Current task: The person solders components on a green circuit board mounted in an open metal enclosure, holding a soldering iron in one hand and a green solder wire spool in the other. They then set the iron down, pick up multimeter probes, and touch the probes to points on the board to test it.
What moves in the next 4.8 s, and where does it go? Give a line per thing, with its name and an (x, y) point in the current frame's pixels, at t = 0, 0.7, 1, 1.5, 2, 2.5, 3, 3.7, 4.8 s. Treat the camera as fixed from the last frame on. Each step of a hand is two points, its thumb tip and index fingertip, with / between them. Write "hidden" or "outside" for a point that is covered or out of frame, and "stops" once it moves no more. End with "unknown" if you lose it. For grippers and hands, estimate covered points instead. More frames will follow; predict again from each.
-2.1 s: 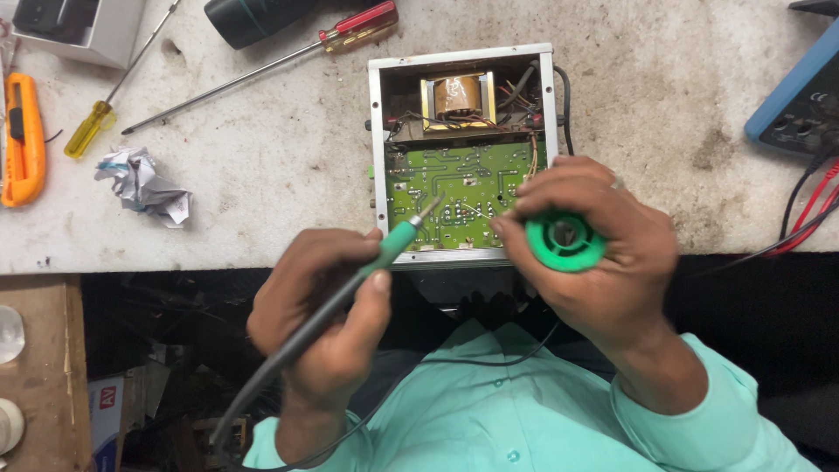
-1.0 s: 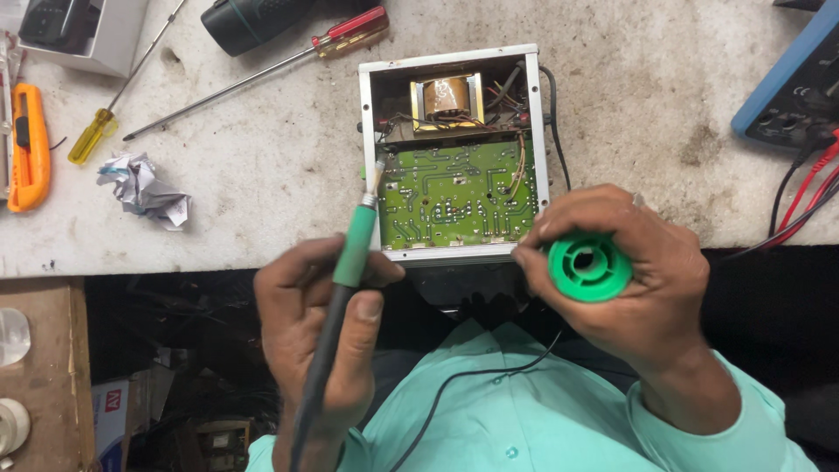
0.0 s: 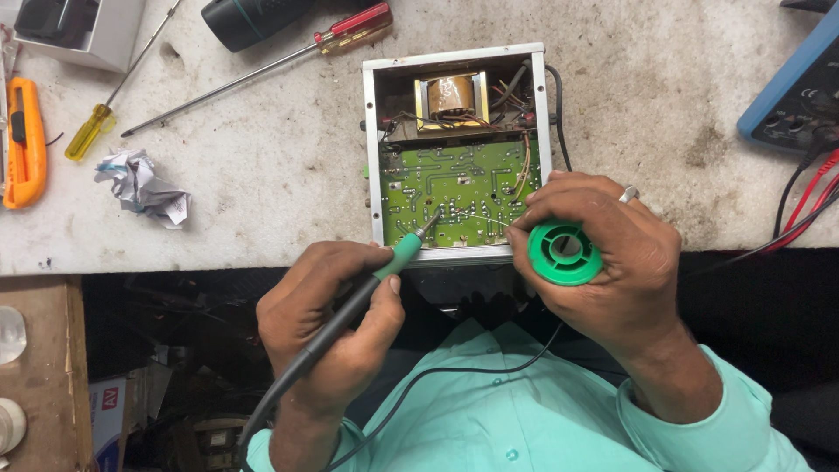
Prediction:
green-handled soldering iron: (368, 285) (369, 283) (368, 281) (367, 280) (368, 279) (368, 281) (368, 282) (368, 279) (385, 289)
green solder wire spool: (565, 252) (566, 249) (568, 248) (556, 250) (566, 249) (558, 249) (558, 246) (549, 243) (706, 171)
right hand: (511, 233)/(533, 217) (511, 233)/(533, 213) (513, 233)/(535, 213) (503, 232)/(525, 215) (512, 233)/(534, 216) (507, 236)/(527, 220) (505, 234)/(526, 218) (501, 234)/(521, 217) (642, 179)/(700, 133)

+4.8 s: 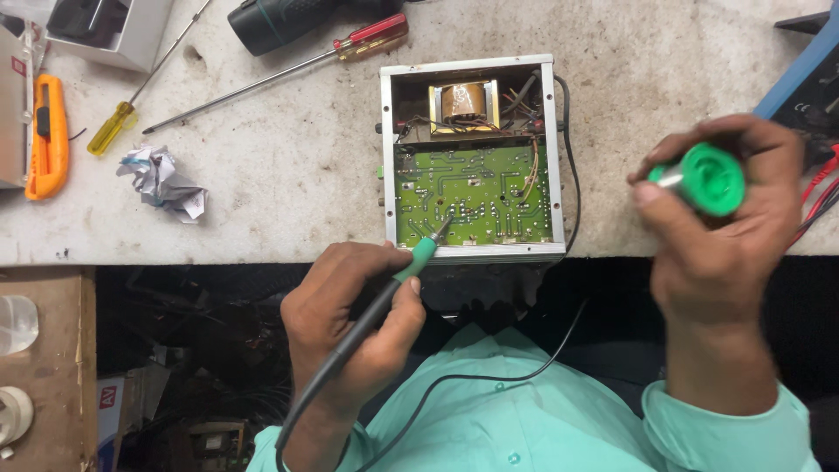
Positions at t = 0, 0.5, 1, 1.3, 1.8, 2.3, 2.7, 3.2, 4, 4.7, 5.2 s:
green-handled soldering iron: (393, 287) (329, 281) (373, 283) (376, 280) (380, 278) (381, 278) (380, 277) (360, 311) (446, 283) outside outside
green solder wire spool: (705, 180) (667, 143) (575, 243) (572, 246) (558, 247) (559, 244) (559, 245) (680, 200) (678, 120) stops
left hand: (407, 286)/(400, 260) (344, 288)/(318, 258) (384, 280)/(375, 257) (384, 273)/(375, 253) (388, 272)/(382, 255) (389, 273)/(383, 254) (388, 273)/(382, 254) (361, 304)/(350, 279) (440, 311)/(464, 267) (378, 243)/(340, 194) (390, 230)/(365, 174)
right hand: (644, 187)/(699, 143) (616, 153)/(682, 111) (523, 259)/(561, 203) (515, 242)/(555, 208) (508, 240)/(542, 212) (507, 237)/(540, 209) (507, 241)/(540, 210) (618, 185)/(688, 151) (595, 300)/(610, 246) outside outside

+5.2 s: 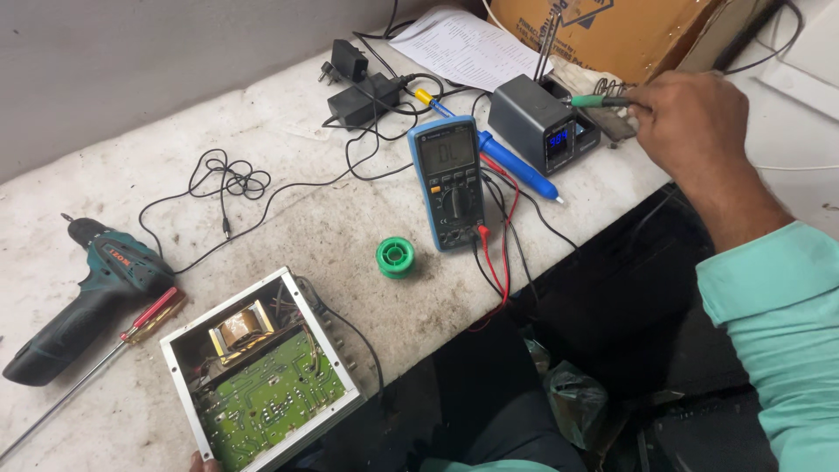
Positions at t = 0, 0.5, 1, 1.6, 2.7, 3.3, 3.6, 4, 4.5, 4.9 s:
green-handled soldering iron: (621, 101) (603, 97) (584, 104) stops
red multimeter probe: (493, 163) (493, 163) (493, 163) (514, 161) (536, 347) (381, 447) (421, 392) (453, 225) (452, 236) (451, 236)
black multimeter probe: hidden hidden hidden (517, 172) (535, 348) (388, 446) (419, 389) (453, 228) (450, 241) (447, 241)
left hand: (269, 444)/(216, 410) (264, 447)/(217, 413) outside/(224, 453) outside/(234, 451) outside/(459, 419) outside/(390, 461) outside/(386, 436) (16, 466)/outside outside outside
right hand: (633, 109)/(633, 101) (616, 103)/(618, 100) (571, 150)/(579, 144) (526, 182)/(528, 172) (596, 394)/(571, 366) (485, 449)/(440, 416) (465, 401)/(441, 379) (460, 236)/(454, 247) (456, 253)/(451, 262) (453, 256)/(447, 261)

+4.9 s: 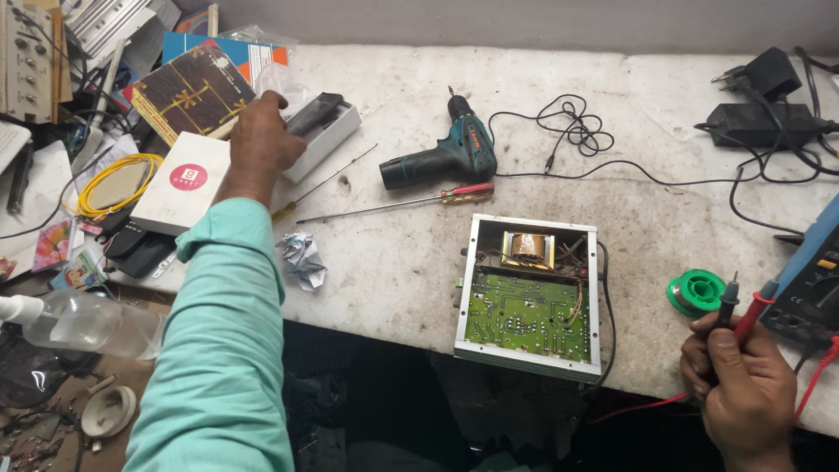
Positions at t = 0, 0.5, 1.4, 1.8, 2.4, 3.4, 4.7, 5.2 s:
red multimeter probe: (751, 315) (741, 313) (733, 310) (811, 365) (820, 362) (811, 371) (520, 396) (405, 343)
black multimeter probe: (724, 315) (713, 313) (707, 310) (766, 350) (767, 344) (762, 351) (524, 391) (416, 344)
black smartphone: (312, 117) (305, 122) (309, 87) (562, 329) (668, 442) (655, 448) hidden hidden
left hand: (311, 143)/(285, 94) (304, 152)/(267, 82) (292, 113)/(265, 42) (513, 363)/(497, 264) outside/(602, 399) outside/(600, 393) (501, 419)/(534, 382) (427, 341)/(416, 303)
right hand: (719, 333)/(702, 331) (710, 331)/(691, 326) (704, 331)/(684, 325) (782, 345)/(708, 319) outside/(674, 333) outside/(695, 330) (536, 461)/(535, 387) (784, 301)/(820, 307)

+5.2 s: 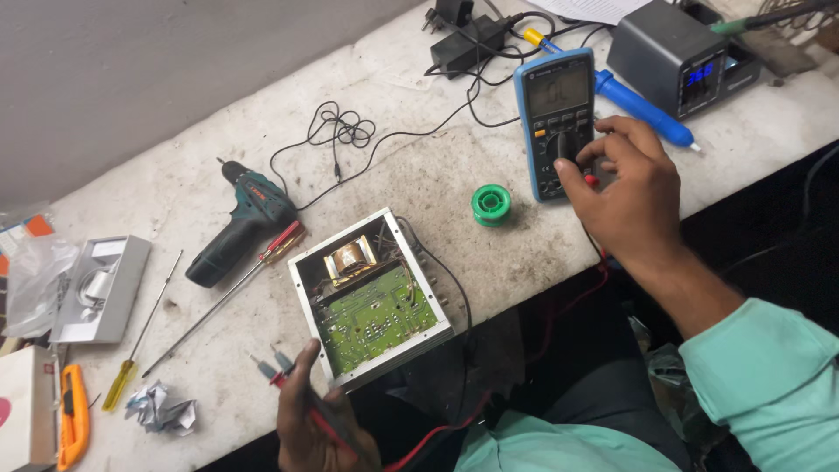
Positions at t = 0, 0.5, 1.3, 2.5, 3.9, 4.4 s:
red multimeter probe: (308, 410) (319, 391) (345, 419) (335, 400) (364, 358) (369, 353)
black multimeter probe: (319, 404) (326, 386) (352, 411) (438, 247) (425, 268) (425, 267)
left hand: (328, 393)/(295, 369) (333, 370)/(305, 337) (364, 389)/(334, 356) (348, 384)/(341, 350) (378, 327)/(371, 306) (381, 323)/(373, 303)
right hand: (560, 166)/(581, 155) (560, 165)/(574, 149) (530, 207)/(529, 193) (429, 261)/(411, 248) (414, 271)/(406, 263) (415, 271)/(405, 262)

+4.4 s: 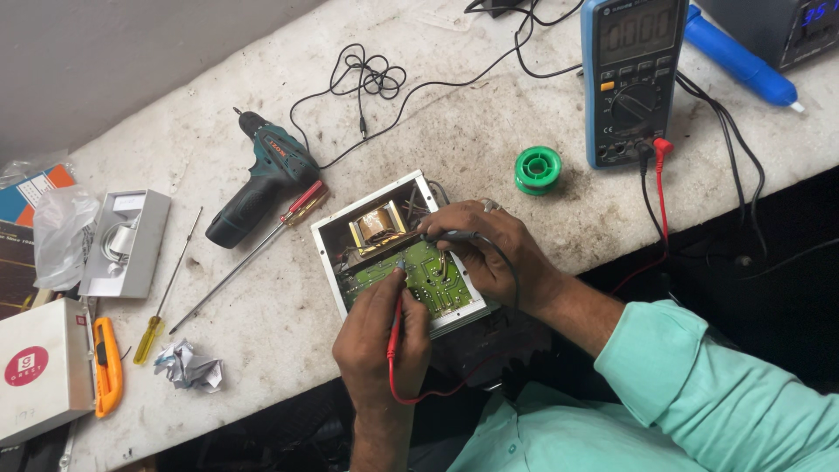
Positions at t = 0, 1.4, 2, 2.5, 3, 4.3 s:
red multimeter probe: (395, 323) (396, 321) (395, 322) (395, 324) (391, 324) (382, 339)
black multimeter probe: (456, 236) (452, 236) (681, 106) (669, 100) (683, 84) (692, 68)
left hand: (407, 293)/(399, 271) (408, 293)/(399, 269) (406, 291)/(398, 266) (406, 293)/(396, 269) (406, 295)/(399, 272) (402, 321)/(401, 296)
right hand: (445, 240)/(435, 229) (437, 246)/(434, 230) (620, 114)/(656, 85) (621, 101)/(647, 89) (607, 98)/(660, 66) (596, 92)/(678, 36)

